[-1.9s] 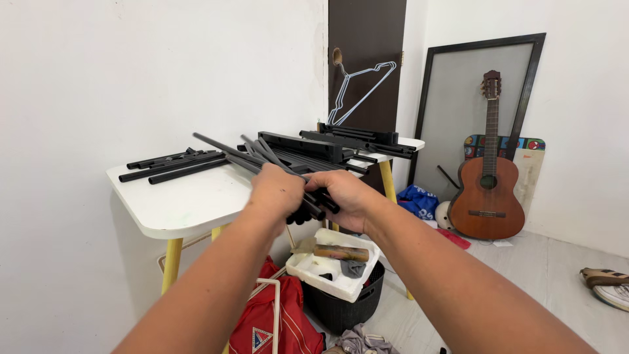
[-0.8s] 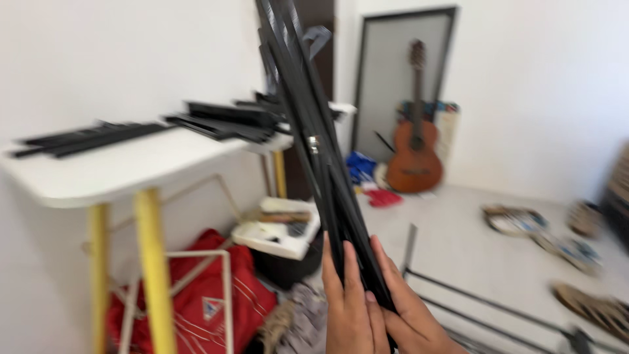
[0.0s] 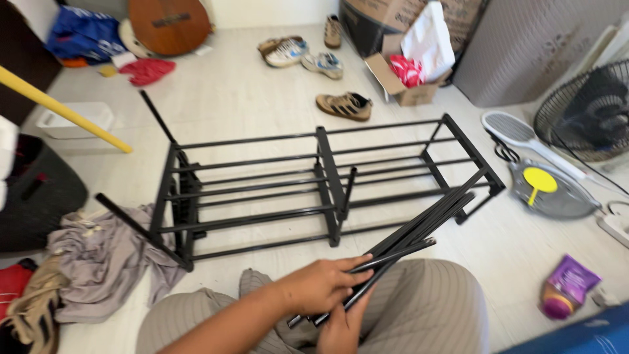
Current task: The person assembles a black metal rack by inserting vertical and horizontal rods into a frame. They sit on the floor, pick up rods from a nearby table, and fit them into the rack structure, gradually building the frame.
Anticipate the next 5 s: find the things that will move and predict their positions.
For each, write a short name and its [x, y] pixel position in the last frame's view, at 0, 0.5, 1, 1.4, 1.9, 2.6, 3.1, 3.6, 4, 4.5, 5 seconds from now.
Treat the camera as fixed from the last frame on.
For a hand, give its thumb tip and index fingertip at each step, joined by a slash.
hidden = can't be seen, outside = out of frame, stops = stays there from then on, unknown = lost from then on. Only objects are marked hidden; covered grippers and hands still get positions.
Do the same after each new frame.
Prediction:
bundle of long black rods: [398, 251] [367, 249] [360, 251] [355, 244] [356, 257] stops
left hand: [345, 294]/[369, 278] [328, 264]/[352, 257] [320, 268]/[336, 260] [304, 271]/[317, 253] [227, 246]/[238, 232] unknown
right hand: [337, 293]/[371, 271] [322, 260]/[351, 265] [303, 273]/[314, 259] [297, 268]/[305, 262] [213, 247]/[204, 243] unknown

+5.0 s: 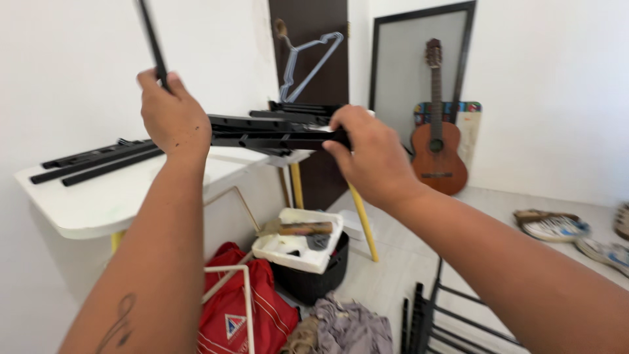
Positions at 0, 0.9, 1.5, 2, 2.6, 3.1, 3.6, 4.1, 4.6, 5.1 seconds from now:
short black rod: [154, 49] outside outside outside outside outside outside outside outside outside
black plastic side bracket: [275, 140] outside outside outside stops
black plastic side bracket: [260, 125] outside outside stops
left hand: [170, 76]/[165, 80] outside outside outside outside outside/[584, 346] outside/[581, 350] outside/[582, 348] outside/[582, 349] outside/[580, 353]
right hand: [328, 144]/[338, 127] outside outside outside outside outside outside outside outside [628, 282]/outside

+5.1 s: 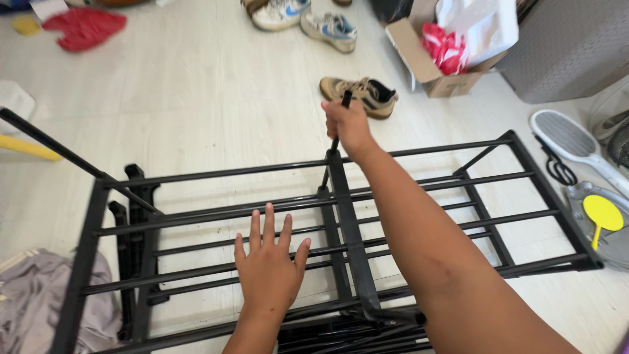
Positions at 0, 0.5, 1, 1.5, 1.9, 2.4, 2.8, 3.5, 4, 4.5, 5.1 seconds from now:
black metal rack frame: [351, 234] [346, 238] [286, 260] [282, 287] stops
short black rod: [341, 122] [261, 164] stops
black plastic side bracket: [337, 339] [337, 339] [337, 339] [337, 339] [337, 339] [337, 339] [337, 339] [319, 350] [324, 342] stops
left hand: [307, 242]/[290, 218] [304, 252]/[283, 265] [234, 271]/[220, 283] [234, 339]/[222, 315] outside outside outside outside outside outside outside
right hand: [325, 103]/[339, 121] [408, 262]/[423, 241] [365, 320]/[384, 280] outside/[383, 332] outside/[372, 336] outside/[379, 341] outside outside/[374, 342] outside/[367, 347] outside outside

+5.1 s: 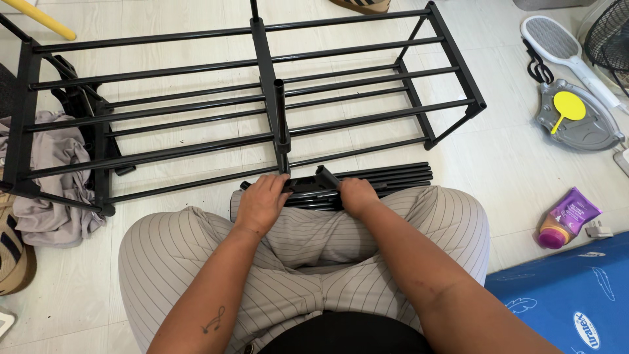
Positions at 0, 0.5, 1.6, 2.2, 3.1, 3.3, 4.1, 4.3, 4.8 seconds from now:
short black rod: hidden hidden [522, 86] [511, 81] [521, 92] stops
short black rod: hidden hidden [564, 77] [544, 59] [581, 52] [525, 6] outside outside outside
black plastic side bracket: [307, 183] [307, 185] [392, 105] [392, 107] [396, 118] [393, 120] [364, 62] [363, 67] [366, 69]
left hand: [289, 194]/[286, 176] [294, 197]/[292, 178] [390, 128]/[367, 139] [393, 126]/[372, 136] [394, 133]/[372, 141] [391, 138]/[371, 147] [375, 30]/[371, 55] [371, 39]/[366, 62] [378, 44]/[370, 65]
right hand: [347, 195]/[343, 193] [343, 185]/[345, 174] [551, 58]/[544, 63] [528, 46]/[520, 69] [569, 46]/[562, 47] outside/[490, 18] outside outside outside

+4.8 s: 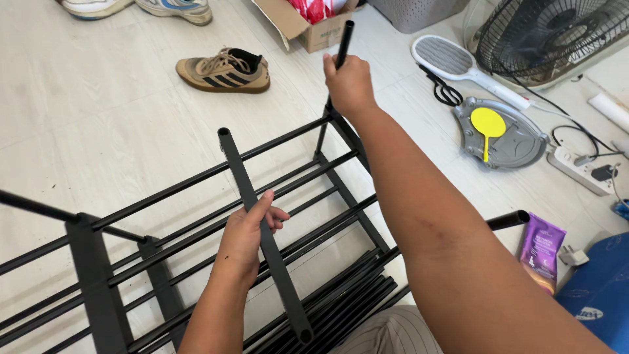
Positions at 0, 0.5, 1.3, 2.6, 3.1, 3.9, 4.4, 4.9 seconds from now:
short black rod: [496, 223] [496, 223] [496, 223] [496, 223] [479, 239] [474, 232] [471, 229] [468, 228]
short black rod: [339, 67] [341, 86] stops
black plastic side bracket: [263, 234] [276, 228] [469, 140] [444, 122] [446, 117] stops
left hand: [269, 192]/[268, 222] [256, 182]/[285, 219] [398, 186]/[404, 183] [456, 224]/[448, 213] [517, 246]/[505, 220] [522, 242]/[504, 224] [513, 238]/[506, 223] [505, 239]/[501, 219]
right hand: [326, 57]/[330, 78] [316, 103]/[343, 82] [491, 177]/[482, 133] [465, 155]/[452, 114] [469, 153]/[456, 111] [471, 149]/[457, 110] [469, 155]/[458, 112] [471, 146]/[457, 108]

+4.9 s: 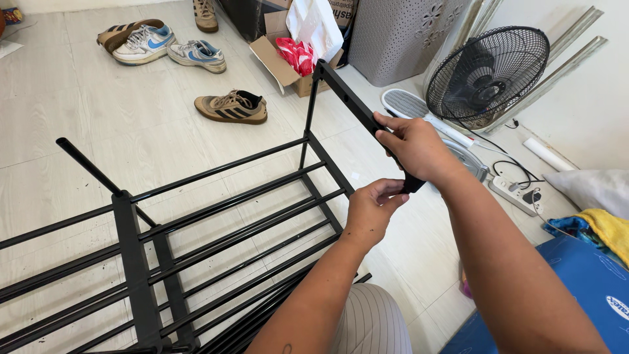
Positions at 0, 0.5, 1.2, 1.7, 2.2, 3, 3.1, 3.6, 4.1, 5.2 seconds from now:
short black rod: [312, 103] [312, 103] [312, 103] [312, 103] [312, 88] [311, 79] [312, 79] [331, 75] stops
black plastic side bracket: [366, 119] [374, 119] [362, 115] [355, 111] [357, 106] [355, 105] [356, 104] [361, 97] [366, 113] [360, 103]
left hand: [407, 197]/[407, 186] [406, 196]/[406, 182] [406, 198]/[405, 184] [357, 156]/[355, 148] [323, 89]/[309, 60] [317, 74]/[314, 65] [317, 76]/[315, 65] [323, 37]/[311, 22] [365, 38]/[352, 25] [353, 15]/outside
right hand: [380, 135]/[375, 115] [386, 131]/[380, 114] [373, 135]/[371, 111] [369, 135]/[368, 110] [367, 129]/[368, 108] [371, 126]/[369, 107] [372, 125]/[369, 106] [370, 122]/[368, 99] [378, 118]/[383, 95] [365, 134]/[376, 97]

